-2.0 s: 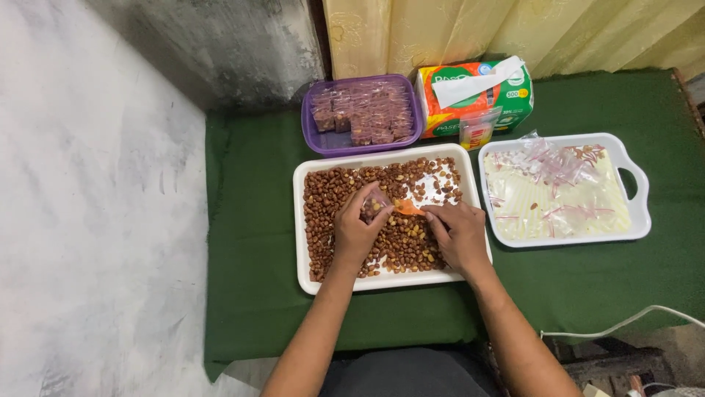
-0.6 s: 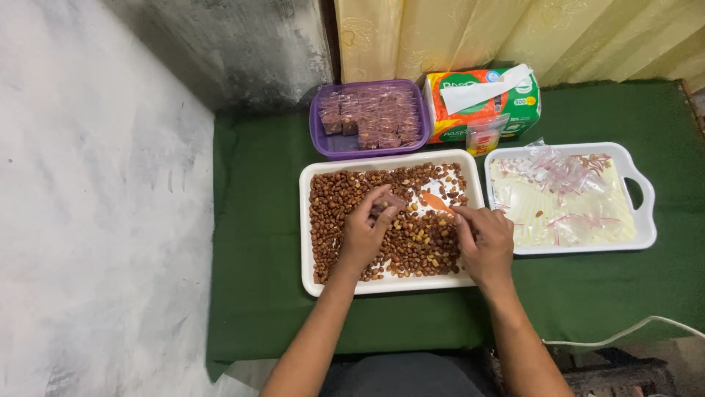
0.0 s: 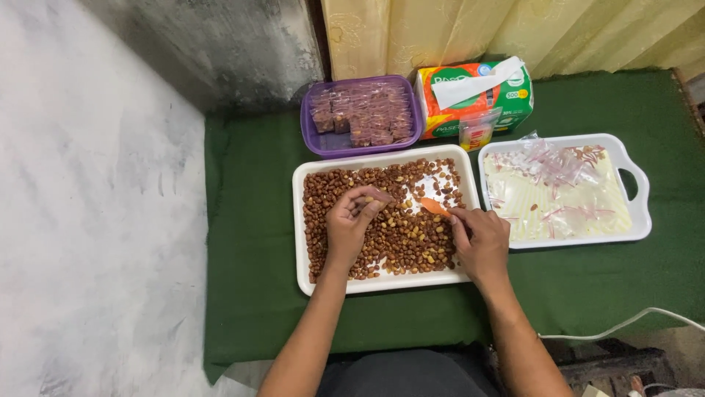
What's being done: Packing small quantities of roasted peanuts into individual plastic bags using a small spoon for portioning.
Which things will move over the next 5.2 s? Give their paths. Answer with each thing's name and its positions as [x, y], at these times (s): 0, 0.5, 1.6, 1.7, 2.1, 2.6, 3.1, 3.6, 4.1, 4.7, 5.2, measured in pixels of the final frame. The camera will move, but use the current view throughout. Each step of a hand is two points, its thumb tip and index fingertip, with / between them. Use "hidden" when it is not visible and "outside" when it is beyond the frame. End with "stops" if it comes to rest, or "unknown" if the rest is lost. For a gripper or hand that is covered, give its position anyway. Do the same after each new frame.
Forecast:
small orange plastic spoon: [439, 210] [439, 209] [439, 211] [439, 211] [435, 200] [425, 197] [420, 199] [422, 197] [422, 202] [405, 207] [406, 206]
small clear zip bag of peanuts: [372, 201] [371, 197] [369, 200] [369, 199] [371, 205] [369, 203] [369, 205] [373, 209] [378, 212] stops
left hand: [381, 197]/[378, 189] [376, 199]/[366, 181] [381, 202]/[366, 181] [378, 198]/[366, 181] [383, 203]/[376, 187] [374, 200]/[371, 185] [375, 201]/[373, 185] [394, 214]/[378, 187] [399, 216]/[387, 190] stops
right hand: [451, 218]/[449, 212] [452, 218]/[450, 214] [451, 219]/[449, 214] [452, 220]/[450, 215] [448, 207]/[446, 203] [437, 205]/[434, 200] [429, 204]/[425, 203] [434, 203]/[427, 200] [438, 209]/[429, 205] [420, 216]/[413, 209] [423, 215]/[416, 209]

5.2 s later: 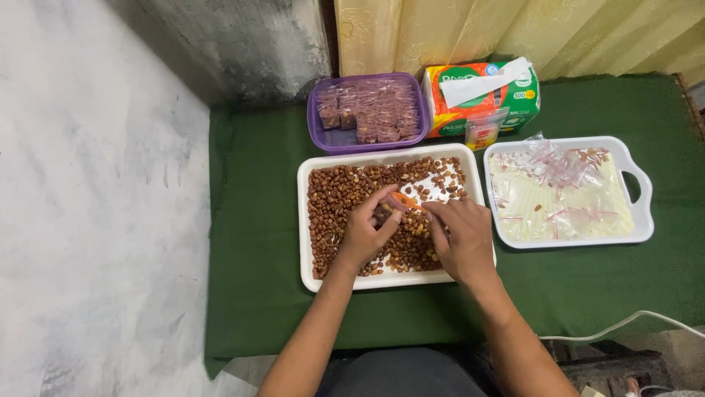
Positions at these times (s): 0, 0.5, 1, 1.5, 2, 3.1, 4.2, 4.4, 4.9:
small orange plastic spoon: [411, 204] [413, 205] [415, 204] [414, 203] [413, 204] [419, 192] [423, 200] [416, 202] [411, 204]
right hand: [428, 213]/[421, 207] [432, 213]/[423, 206] [434, 212]/[425, 204] [433, 213]/[424, 207] [432, 213]/[424, 206] [430, 198]/[429, 198] [435, 210]/[432, 206] [428, 211]/[424, 205] [426, 213]/[422, 211]

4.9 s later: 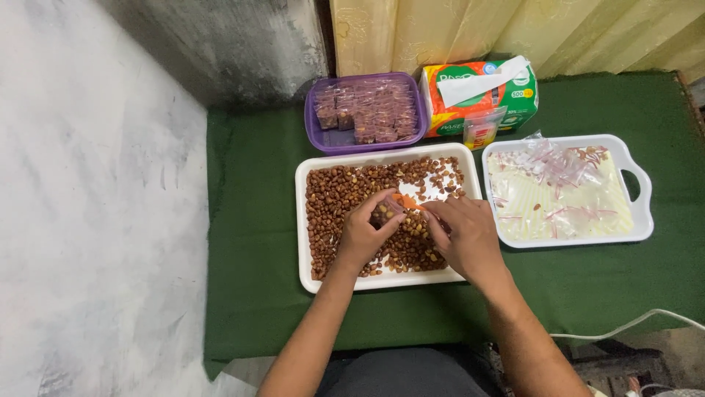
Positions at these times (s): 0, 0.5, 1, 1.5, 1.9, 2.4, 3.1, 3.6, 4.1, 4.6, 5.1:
small orange plastic spoon: [412, 204] [412, 205] [413, 209] [416, 206] [446, 193] [436, 201] stops
right hand: [427, 213]/[423, 211] [427, 215]/[424, 213] [431, 217]/[426, 214] [432, 215]/[426, 211] [433, 199]/[438, 197] [427, 209]/[432, 206] stops

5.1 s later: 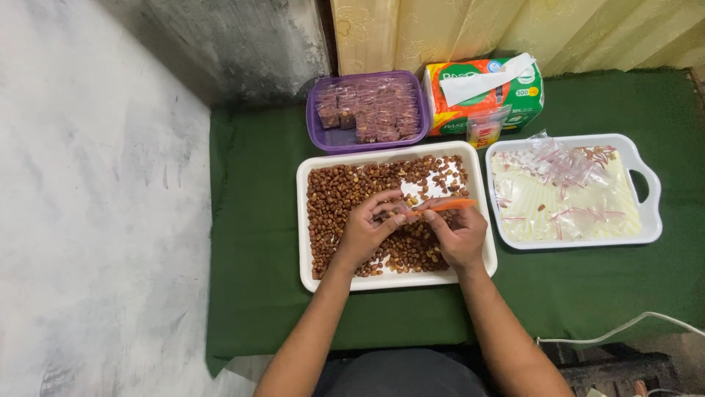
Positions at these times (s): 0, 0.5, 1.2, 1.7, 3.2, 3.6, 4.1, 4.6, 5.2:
small orange plastic spoon: [441, 206] [436, 208] [412, 208] [425, 202] [428, 208] [428, 204] [421, 204] [433, 206] [431, 207]
small clear zip bag of peanuts: [397, 213] [394, 213] [395, 218] [403, 212] [367, 213] [368, 216] [375, 213] [381, 212] [398, 214]
left hand: [405, 216]/[401, 190] [402, 215]/[397, 189] [402, 221]/[397, 196] [403, 219]/[394, 190] [371, 210]/[373, 208] [374, 210]/[378, 210] [377, 209]/[381, 208] [382, 209]/[385, 205] [395, 212]/[400, 207]
right hand: [425, 211]/[431, 212] [424, 214]/[429, 212] [406, 221]/[409, 215] [422, 209]/[418, 211] [438, 214]/[437, 209] [437, 210]/[438, 206] [429, 207]/[430, 203] [442, 213]/[440, 205] [442, 213]/[437, 208]

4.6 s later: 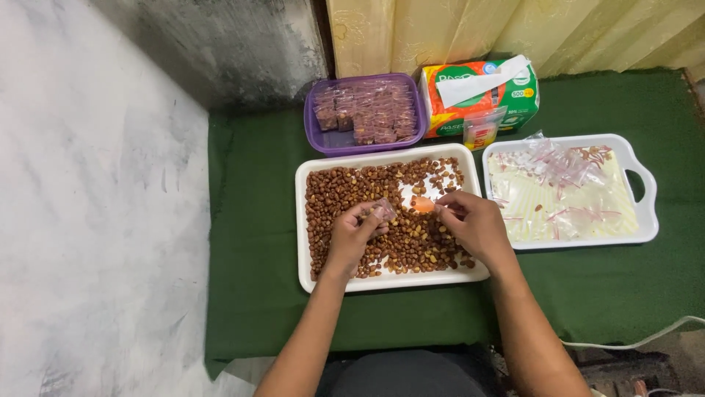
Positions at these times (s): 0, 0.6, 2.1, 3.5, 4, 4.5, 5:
small orange plastic spoon: [431, 206] [428, 207] [426, 212] [440, 200] [442, 205] [454, 203] [417, 213]
small clear zip bag of peanuts: [379, 213] [396, 215] [404, 222] [398, 226] [400, 228] [394, 226] [404, 224]
left hand: [380, 209]/[384, 206] [393, 213]/[398, 208] [404, 216]/[411, 214] [402, 220]/[404, 215] [403, 224]/[406, 218] [395, 222]/[398, 216] [410, 223]/[408, 218]
right hand: [440, 213]/[438, 206] [439, 213]/[434, 208] [436, 221]/[434, 214] [431, 206]/[433, 203] [435, 212]/[436, 208] [447, 207]/[450, 207] [424, 226]/[419, 220]

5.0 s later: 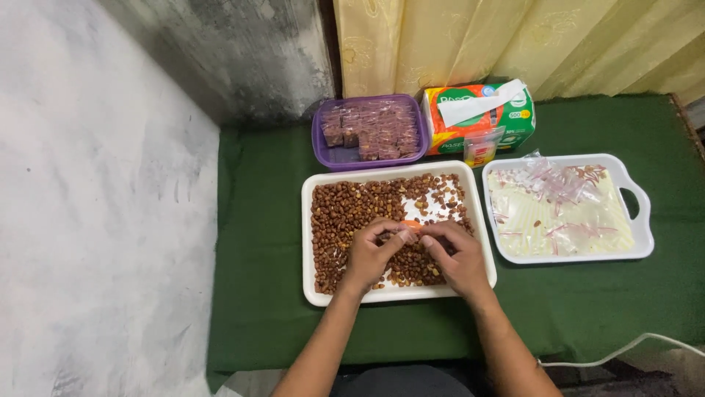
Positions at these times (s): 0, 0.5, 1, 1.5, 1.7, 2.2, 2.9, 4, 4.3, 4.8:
small clear zip bag of peanuts: [405, 237] [406, 241] [410, 243] [412, 245] [400, 194] [372, 147] [371, 147] hidden hidden hidden
left hand: [411, 236]/[408, 231] [413, 245]/[408, 224] [415, 250]/[406, 222] [390, 244]/[390, 227] [382, 242]/[386, 228] [377, 239]/[382, 227] [378, 240]/[383, 230] [383, 242]/[389, 232] stops
right hand: [424, 239]/[419, 233] [423, 246]/[422, 245] [424, 246]/[422, 244] [425, 242]/[426, 240] [407, 193]/[408, 190] [376, 153]/[373, 152] [375, 158]/[377, 155] [393, 140]/[388, 130] [477, 205]/[475, 192] [504, 225]/[501, 207]

